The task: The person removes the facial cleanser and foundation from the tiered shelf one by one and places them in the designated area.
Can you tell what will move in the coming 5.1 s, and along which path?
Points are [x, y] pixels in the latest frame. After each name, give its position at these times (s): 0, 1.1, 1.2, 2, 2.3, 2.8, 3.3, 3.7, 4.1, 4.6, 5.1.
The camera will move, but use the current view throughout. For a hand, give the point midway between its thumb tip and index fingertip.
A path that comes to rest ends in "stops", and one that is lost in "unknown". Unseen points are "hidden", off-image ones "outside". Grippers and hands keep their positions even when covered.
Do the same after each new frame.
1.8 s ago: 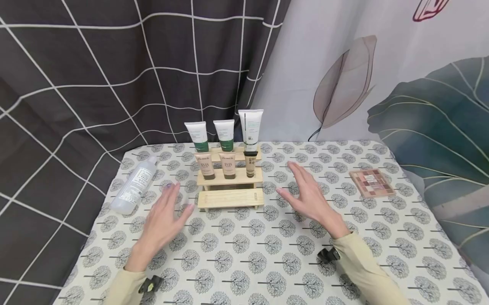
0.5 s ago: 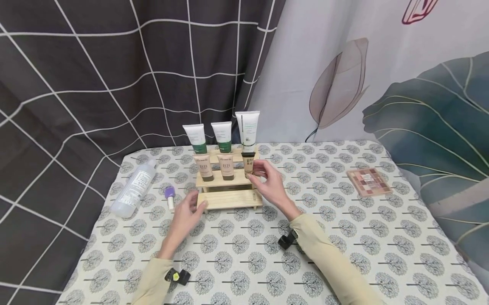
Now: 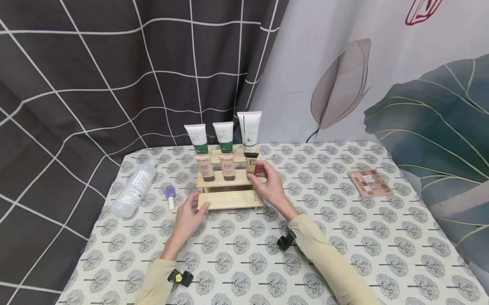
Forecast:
small gold foundation tube with black cap: [251, 164] [278, 174] [279, 177] [275, 197] [276, 199] [276, 201] [279, 203] stops
right hand: [253, 171] [277, 183] [279, 186] [280, 202] [280, 203] [281, 205] [281, 194] [265, 181] [246, 174] [234, 172] [233, 173]

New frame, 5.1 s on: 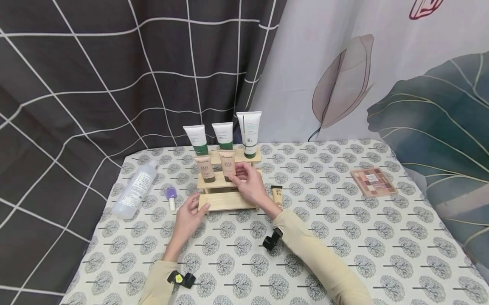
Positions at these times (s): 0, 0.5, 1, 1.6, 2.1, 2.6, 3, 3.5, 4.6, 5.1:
beige BB cream tube: [228, 164] [244, 170] [262, 180] [288, 189] [296, 195] [299, 201] [298, 202] [300, 207] stops
right hand: [234, 174] [248, 180] [266, 191] [292, 200] [301, 206] [305, 211] [307, 209] [292, 188] [226, 174] [212, 174]

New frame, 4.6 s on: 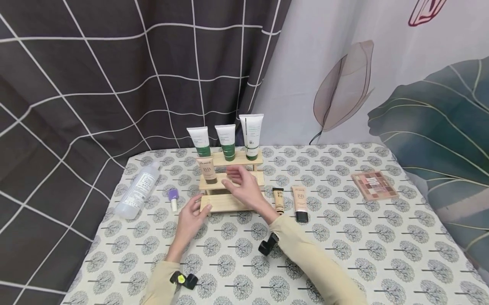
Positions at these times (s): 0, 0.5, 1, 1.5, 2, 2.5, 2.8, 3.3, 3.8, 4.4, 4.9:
beige BB cream tube: [208, 170] [208, 169] [211, 168] [225, 165] [248, 164] [272, 167] [286, 170] [309, 178] [321, 192] [323, 199] [323, 200]
right hand: [228, 175] [214, 175] [216, 175] [230, 173] [250, 173] [274, 178] [290, 182] [314, 189] [329, 200] [332, 207] [332, 209]

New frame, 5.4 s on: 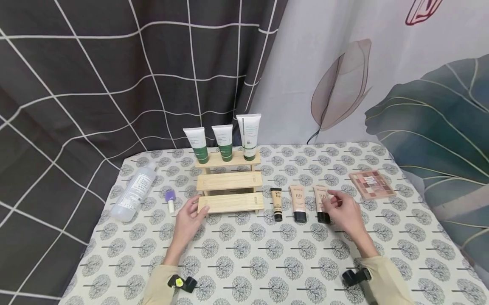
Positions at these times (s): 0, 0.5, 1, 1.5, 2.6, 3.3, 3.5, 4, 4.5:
beige BB cream tube: [322, 203] [330, 213] stops
large white cleanser tube with green cap: [249, 136] [249, 136] [249, 136] [249, 136] [251, 136] [276, 133] [279, 138] [280, 153] [277, 163]
right hand: [330, 196] [314, 170] [292, 154] [264, 146] [253, 148] [275, 147] [279, 151] [281, 165] [280, 172]

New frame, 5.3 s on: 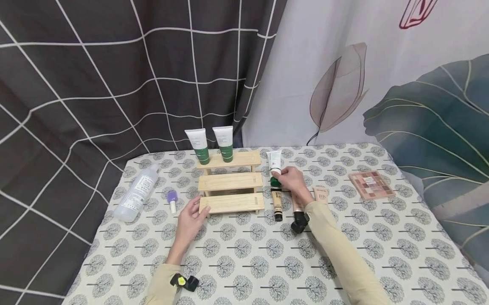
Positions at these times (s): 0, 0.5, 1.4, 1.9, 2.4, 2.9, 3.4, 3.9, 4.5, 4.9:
white and green cleanser tube: [225, 143] [225, 143] [225, 143] [225, 143] [224, 143] [230, 141] [241, 138] [253, 139] [271, 134] [282, 137]
right hand: [280, 175] [284, 167] [258, 146] [240, 149] [230, 152] [232, 152] [241, 151] [252, 151] [270, 147] [281, 150]

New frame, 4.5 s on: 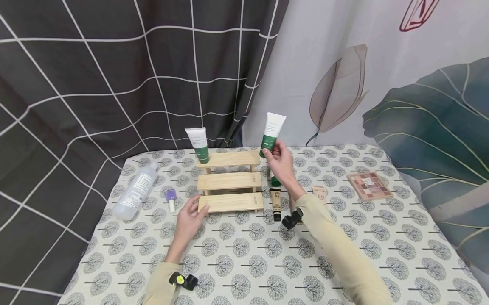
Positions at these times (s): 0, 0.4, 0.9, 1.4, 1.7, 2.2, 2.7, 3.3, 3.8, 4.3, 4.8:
white and green cleanser tube: [271, 134] [282, 137] [289, 147] [293, 155] [296, 158] [294, 163] [293, 168] stops
right hand: [270, 146] [281, 150] [291, 158] [297, 166] [299, 169] [300, 171] [300, 171] [302, 166] [293, 154] [269, 140] [237, 140]

